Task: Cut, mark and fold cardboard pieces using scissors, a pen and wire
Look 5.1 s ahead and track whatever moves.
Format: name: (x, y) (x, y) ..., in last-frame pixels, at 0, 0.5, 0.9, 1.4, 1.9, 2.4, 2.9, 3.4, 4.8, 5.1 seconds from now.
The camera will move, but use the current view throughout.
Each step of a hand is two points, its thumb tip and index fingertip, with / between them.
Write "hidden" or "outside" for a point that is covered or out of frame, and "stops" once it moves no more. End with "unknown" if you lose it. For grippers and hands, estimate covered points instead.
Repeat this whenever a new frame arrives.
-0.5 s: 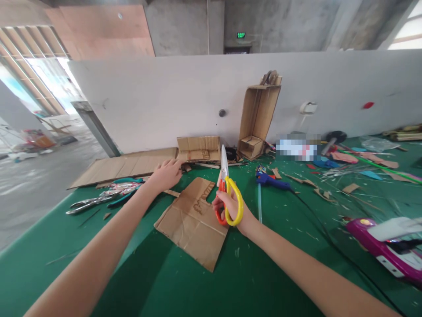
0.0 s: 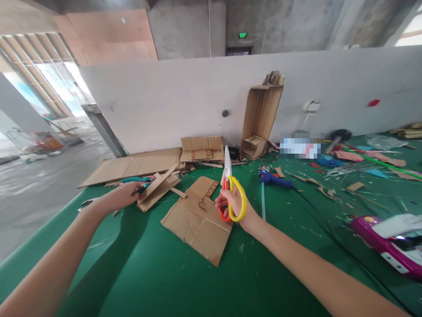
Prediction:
red and yellow scissors: (229, 184) (230, 184) (231, 184) (231, 184) (231, 184) (230, 180) (236, 180) (236, 191) (231, 198) (232, 199)
large notched cardboard sheet: (198, 219) (198, 219) (198, 219) (198, 219) (198, 219) (204, 219) (199, 197) (157, 163) (168, 162) (169, 163)
teal-handled pliers: (140, 183) (146, 176) (151, 168) (149, 170) (126, 192) stops
long rectangular cardboard piece: (158, 189) (158, 189) (165, 182) (161, 179) (161, 179) (161, 179) (161, 179) hidden hidden hidden
right hand: (219, 188)/(222, 193) (219, 188)/(222, 192) (219, 188)/(221, 190) (220, 188)/(222, 191) (218, 192)/(222, 194) (231, 182)/(231, 194) (232, 188)/(229, 196) (233, 208)/(239, 202) (227, 214)/(224, 204) (228, 214)/(222, 205)

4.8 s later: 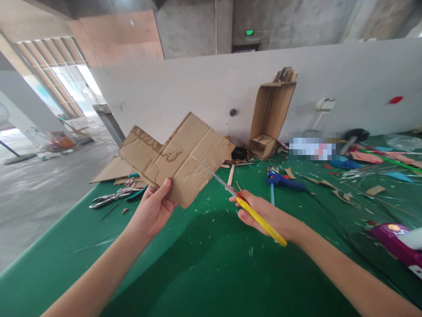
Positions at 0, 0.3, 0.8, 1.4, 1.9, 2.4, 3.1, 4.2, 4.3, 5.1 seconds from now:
red and yellow scissors: (240, 199) (243, 201) (238, 199) (241, 198) (242, 199) (243, 200) (242, 200) (252, 191) (251, 192) (249, 194)
large notched cardboard sheet: (177, 161) (178, 162) (175, 162) (175, 164) (175, 165) (177, 165) (177, 165) (207, 207) (203, 200) (164, 154)
left hand: (169, 180)/(170, 170) (171, 182)/(169, 172) (172, 179)/(171, 170) (175, 182)/(173, 172) (177, 185)/(176, 175) (178, 187)/(178, 176) (177, 186)/(176, 177) (182, 190)/(181, 183) (171, 183)/(179, 179) (163, 178)/(158, 183)
right hand: (236, 216)/(233, 206) (238, 217)/(231, 207) (235, 212)/(236, 206) (235, 210)/(246, 210) (238, 213)/(248, 210) (237, 210)/(247, 209) (235, 208)/(248, 208) (235, 208)/(238, 207) (234, 208)/(237, 206) (243, 207)/(249, 203)

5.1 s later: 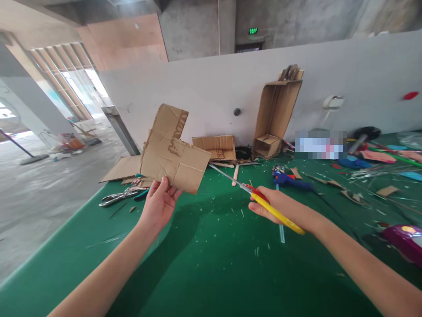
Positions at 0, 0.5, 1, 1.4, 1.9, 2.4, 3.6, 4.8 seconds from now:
red and yellow scissors: (254, 194) (248, 199) (248, 200) (248, 200) (248, 200) (249, 200) (248, 198) (247, 203)
large notched cardboard sheet: (170, 154) (180, 152) (179, 152) (180, 154) (181, 154) (180, 154) stops
left hand: (169, 177)/(165, 182) (176, 180)/(171, 181) (175, 178)/(172, 181) (176, 180)/(172, 183) (177, 181)/(172, 183) (176, 179)/(171, 183) (177, 182)/(172, 184) (190, 190)/(183, 184)
right hand: (248, 206)/(255, 203) (245, 213)/(253, 212) (245, 213)/(251, 210) (243, 211)/(252, 209) (245, 214)/(251, 210) (246, 214)/(248, 211) (243, 210)/(256, 212) (242, 215)/(258, 214)

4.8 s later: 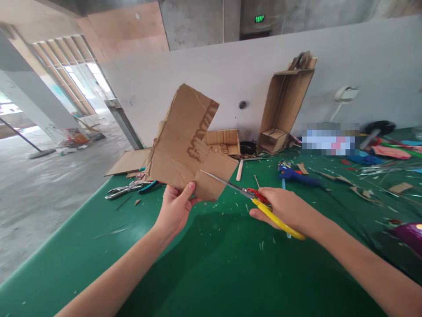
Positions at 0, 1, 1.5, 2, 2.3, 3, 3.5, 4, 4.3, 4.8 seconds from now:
red and yellow scissors: (253, 197) (252, 199) (257, 195) (275, 172) (255, 177) (225, 189) (226, 183) (228, 181) (230, 181) (237, 176)
large notched cardboard sheet: (185, 148) (189, 154) (177, 149) (218, 185) (231, 243) (231, 243) (232, 239) (217, 256) stops
small square cardboard piece: hidden hidden (196, 184) (170, 207) (175, 234) (211, 222) (209, 213) (208, 224) (195, 206) (198, 203)
left hand: (196, 183)/(189, 178) (200, 187)/(194, 180) (186, 179)/(183, 176) (186, 196)/(184, 196) (196, 218)/(199, 213) (213, 209)/(209, 192) (215, 229)/(213, 201) (203, 243)/(219, 207) (187, 218)/(203, 191) (213, 230)/(202, 213)
right hand: (249, 209)/(265, 209) (248, 209)/(267, 211) (255, 205)/(274, 205) (274, 180)/(284, 182) (264, 188)/(267, 181) (234, 196)/(236, 192) (240, 192)/(237, 187) (237, 192)/(236, 184) (243, 189)/(240, 184) (240, 186)/(247, 181)

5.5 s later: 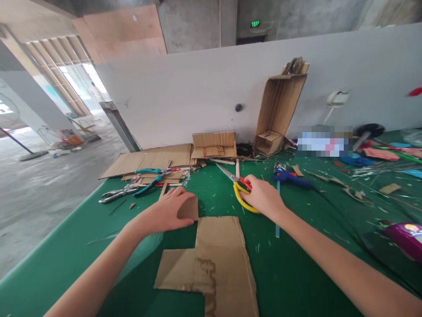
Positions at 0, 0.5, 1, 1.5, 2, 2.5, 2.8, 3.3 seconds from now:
small square cardboard piece: (189, 209) (210, 232) (215, 234) (207, 226) (211, 226) stops
pale pink pen: (237, 168) (237, 168) (237, 168) (237, 168) (235, 167) (247, 164) hidden hidden
left hand: (192, 220)/(195, 198) (214, 260)/(221, 219) (220, 266)/(228, 221) (203, 222)/(215, 206) (206, 230)/(217, 216) (209, 232)/(220, 217) stops
right hand: (240, 192)/(245, 185) (244, 191)/(244, 184) (242, 189)/(245, 186) (256, 175)/(244, 170) (250, 175)/(234, 174) (251, 168)/(248, 166) (254, 165)/(252, 160) (248, 178)/(239, 184)

